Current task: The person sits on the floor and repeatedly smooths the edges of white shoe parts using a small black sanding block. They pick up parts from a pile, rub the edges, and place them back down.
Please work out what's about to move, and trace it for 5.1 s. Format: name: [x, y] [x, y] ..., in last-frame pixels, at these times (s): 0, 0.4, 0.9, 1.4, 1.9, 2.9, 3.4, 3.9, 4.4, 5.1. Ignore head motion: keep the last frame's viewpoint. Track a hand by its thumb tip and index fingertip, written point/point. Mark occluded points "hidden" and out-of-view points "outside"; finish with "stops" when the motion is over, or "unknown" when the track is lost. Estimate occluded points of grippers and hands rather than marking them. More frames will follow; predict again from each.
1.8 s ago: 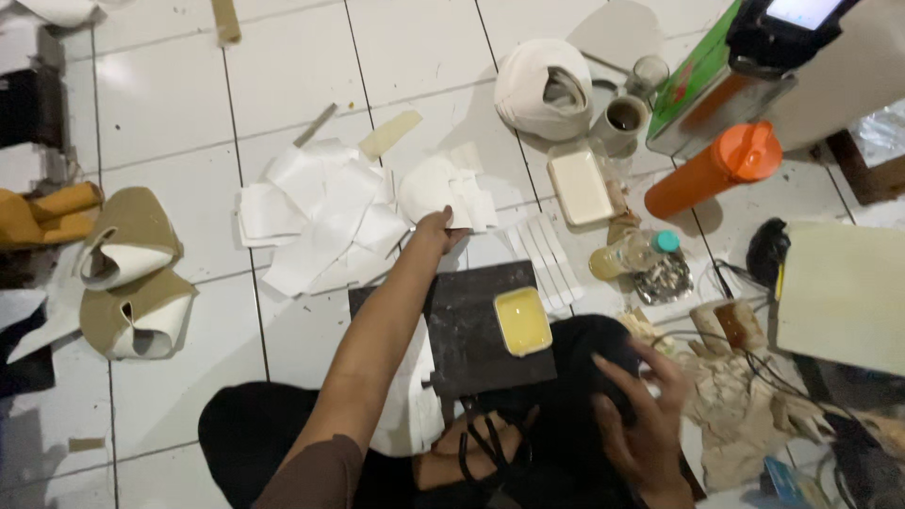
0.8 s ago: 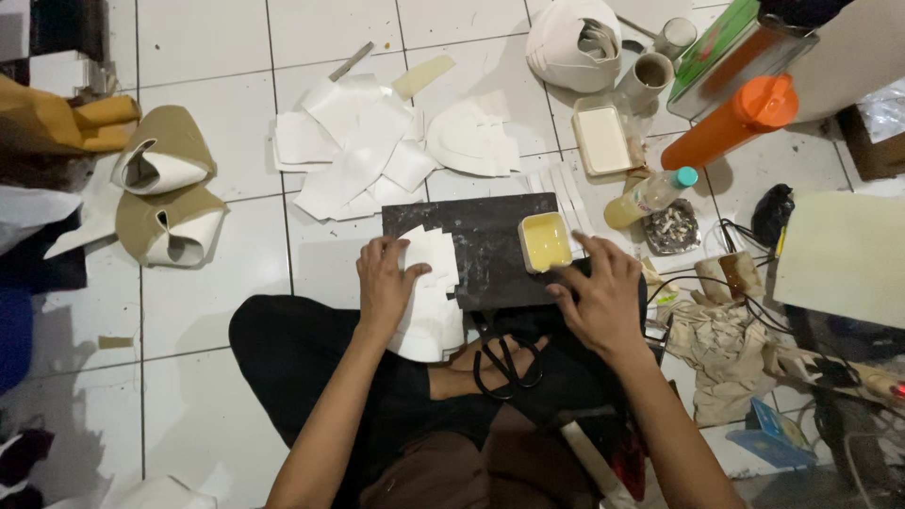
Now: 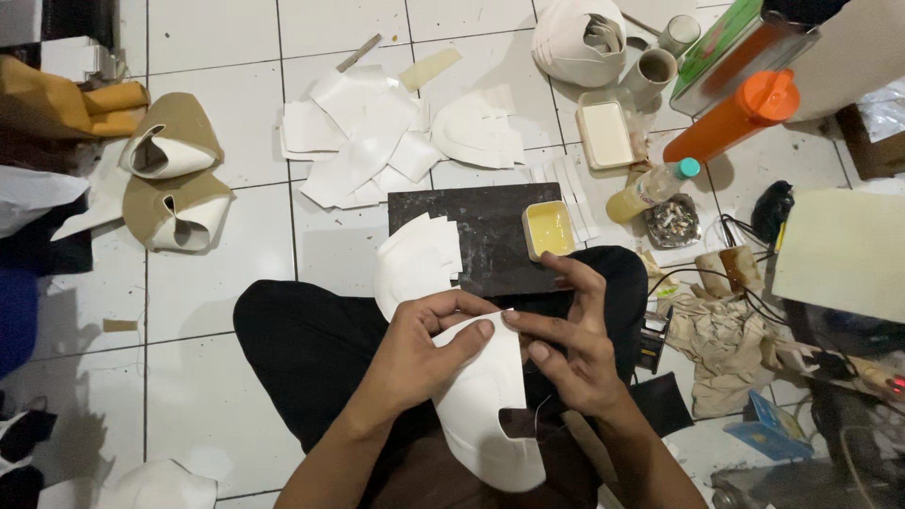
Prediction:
white notched shoe part: [484, 400] [488, 405] [490, 404] [473, 400] [443, 352] [400, 288] [432, 320] [434, 318] [433, 306] [444, 312]
left hand: [494, 336]/[500, 321] [502, 336]/[505, 334] [490, 315]/[485, 326] [479, 305]/[481, 318] [407, 250]/[441, 254] [437, 324]/[413, 268] [473, 361]/[459, 295] [476, 352]/[463, 289] [470, 331]/[455, 277] [478, 341]/[469, 286]
right hand: [536, 350]/[509, 322] [546, 362]/[521, 323] [562, 387]/[519, 352] [553, 412]/[520, 387] [515, 379]/[572, 283] [547, 273]/[555, 270] [528, 353]/[493, 316] [548, 380]/[497, 336] [535, 388]/[497, 350] [544, 379]/[509, 338]

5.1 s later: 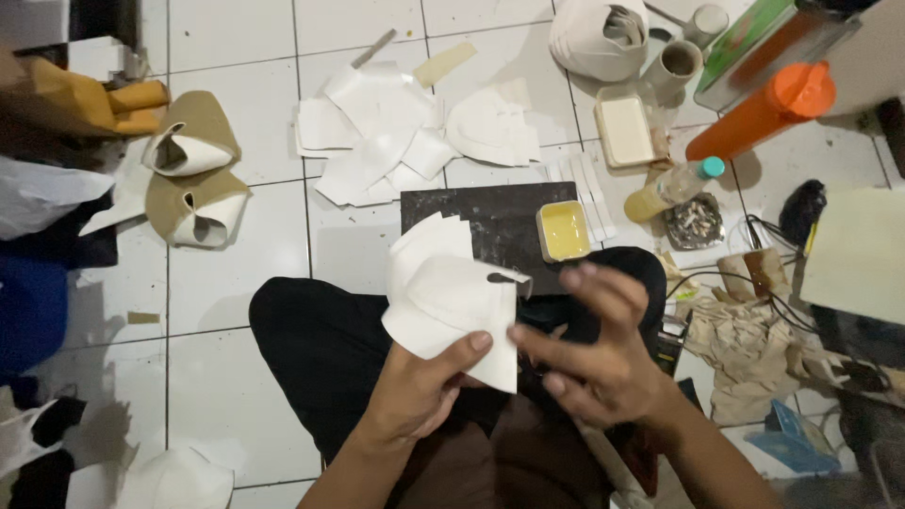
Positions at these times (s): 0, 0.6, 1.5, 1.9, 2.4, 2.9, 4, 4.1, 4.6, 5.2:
white notched shoe part: [452, 314] [441, 273] [469, 121] [480, 121] stops
white notched shoe part: [430, 240] [430, 240] [430, 240] [430, 240] [430, 240] [448, 258] [444, 389] [447, 402] [476, 406] [481, 381]
left hand: [487, 344]/[480, 286] [472, 289]/[456, 249] [488, 142]/[482, 161] [470, 139]/[462, 155] [461, 268]/[429, 228] [451, 252]/[414, 222] [488, 330]/[494, 316] [489, 337]/[495, 324] [498, 335]/[497, 340] [479, 302]/[477, 314]
right hand: [554, 385]/[519, 341] [546, 396]/[515, 352] [645, 293]/[642, 266] [583, 274]/[594, 243] [544, 255]/[560, 236] [564, 271]/[573, 262] [532, 358]/[512, 322] [528, 361]/[506, 327] [542, 370]/[508, 333] [553, 398]/[512, 367]

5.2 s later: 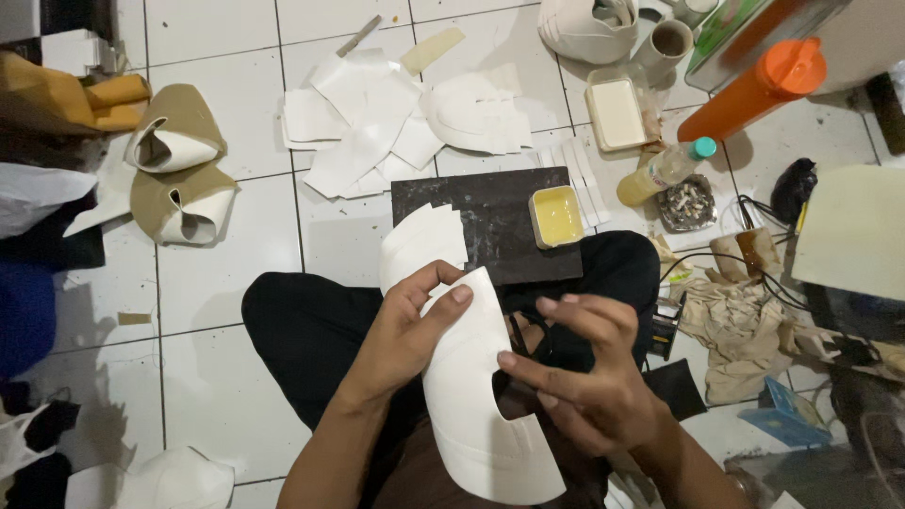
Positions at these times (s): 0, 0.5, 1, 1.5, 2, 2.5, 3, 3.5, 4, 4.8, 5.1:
white notched shoe part: [474, 385] [452, 351] [404, 280] [398, 271] [430, 304] [432, 301] [419, 292] [409, 290] [412, 275] [466, 87] [490, 50]
left hand: [473, 297]/[471, 309] [435, 258]/[444, 267] [440, 279]/[438, 245] [442, 294]/[410, 245] [474, 331]/[464, 279] [477, 325]/[463, 269] [462, 311]/[446, 259] [459, 306]/[448, 269] [455, 290]/[437, 247] [473, 84]/[473, 82] [495, 46]/[488, 50]
right hand: [551, 391]/[508, 361] [563, 398]/[601, 281] [527, 258]/[559, 214] [554, 247]/[560, 242] [531, 333]/[500, 298] [525, 338]/[496, 300] [517, 342]/[492, 333] [534, 370]/[499, 349] [541, 349]/[502, 329] [643, 310]/[654, 280] [642, 303]/[652, 276]

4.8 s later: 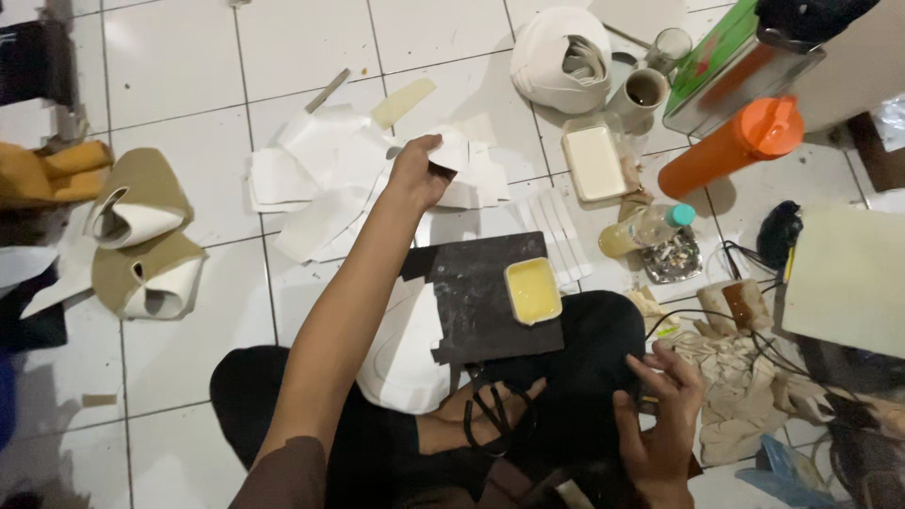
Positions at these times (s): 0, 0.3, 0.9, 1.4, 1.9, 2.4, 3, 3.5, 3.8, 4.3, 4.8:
white notched shoe part: [436, 153] [459, 111] [438, 97] [459, 86] [446, 47] [447, 66] [442, 78] stops
white notched shoe part: [404, 348] [404, 348] [404, 348] [404, 348] [404, 348] [404, 348] [404, 348] [404, 348] [409, 368] [368, 441] outside
left hand: [443, 146]/[444, 143] [465, 104]/[460, 106] [448, 119]/[442, 129] [464, 109]/[455, 101] [448, 60]/[416, 48] [452, 109]/[449, 104] [456, 121]/[452, 127] [445, 338]/[410, 299] [434, 331]/[407, 304] [407, 377]/[406, 361] [451, 456]/[467, 460]
right hand: [626, 401]/[636, 369] [626, 387]/[636, 359] [621, 391]/[633, 366] [613, 408]/[631, 377] [626, 392]/[639, 369] [654, 361]/[621, 368] [632, 405]/[632, 379] [527, 336]/[537, 302] [521, 317]/[536, 296] [534, 345]/[544, 328] [541, 501]/[518, 456]

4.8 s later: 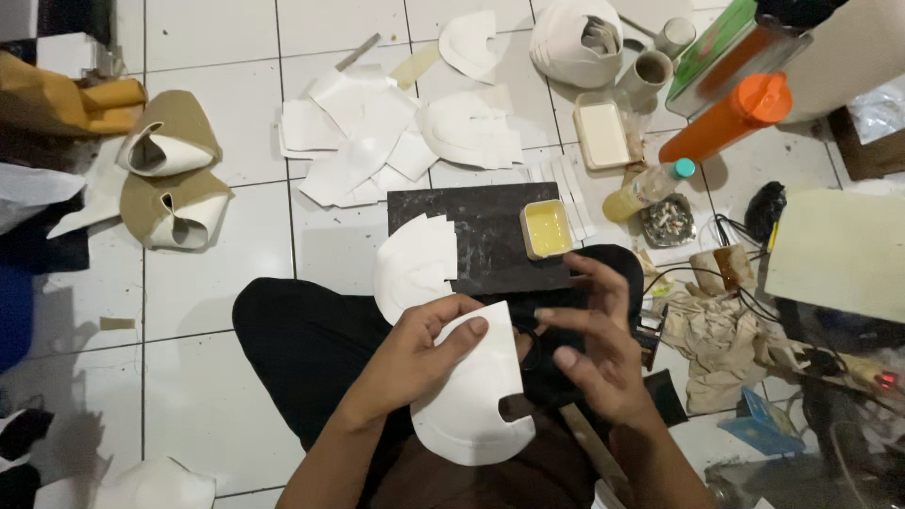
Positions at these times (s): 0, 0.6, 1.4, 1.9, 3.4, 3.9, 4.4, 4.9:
white notched shoe part: [470, 386] [476, 405] [477, 404] [467, 403] [469, 301] [438, 299] [448, 287] [450, 294]
left hand: [484, 329]/[495, 341] [502, 350]/[505, 362] [484, 316]/[478, 333] [477, 310]/[472, 325] [469, 375]/[471, 330] [463, 327]/[447, 272] [475, 321]/[463, 278] [476, 333]/[476, 297]
right hand: [565, 356]/[545, 324] [555, 362]/[532, 333] [558, 398]/[518, 375] [567, 416]/[527, 399] [517, 332]/[603, 272] [530, 257]/[542, 245] [548, 299]/[547, 274] [546, 331]/[519, 286]

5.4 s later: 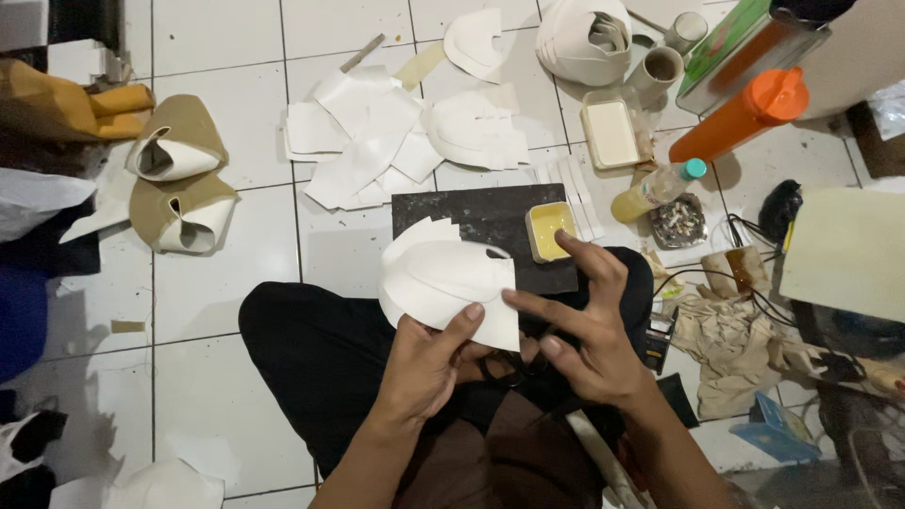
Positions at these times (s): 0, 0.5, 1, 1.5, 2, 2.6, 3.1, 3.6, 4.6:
white notched shoe part: [452, 288] [444, 280] [446, 271] [444, 264] [427, 143] [461, 53] [467, 46] stops
white notched shoe part: [417, 238] [417, 238] [417, 238] [417, 238] [417, 238] [417, 238] [417, 238] [417, 238] [449, 272]
left hand: [477, 316]/[478, 284] [472, 295]/[465, 273] [476, 279]/[462, 265] [471, 277]/[457, 259] [463, 138]/[458, 144] [479, 63]/[457, 67] [479, 94]/[472, 98] [455, 273]/[425, 241] [458, 258]/[456, 247]
right hand: [552, 353]/[512, 310] [526, 359]/[504, 331] [516, 343]/[496, 308] [532, 350]/[506, 304] [653, 327]/[641, 292] [663, 325]/[638, 330] [558, 270]/[569, 239] [545, 265]/[558, 247] [550, 291]/[560, 280]

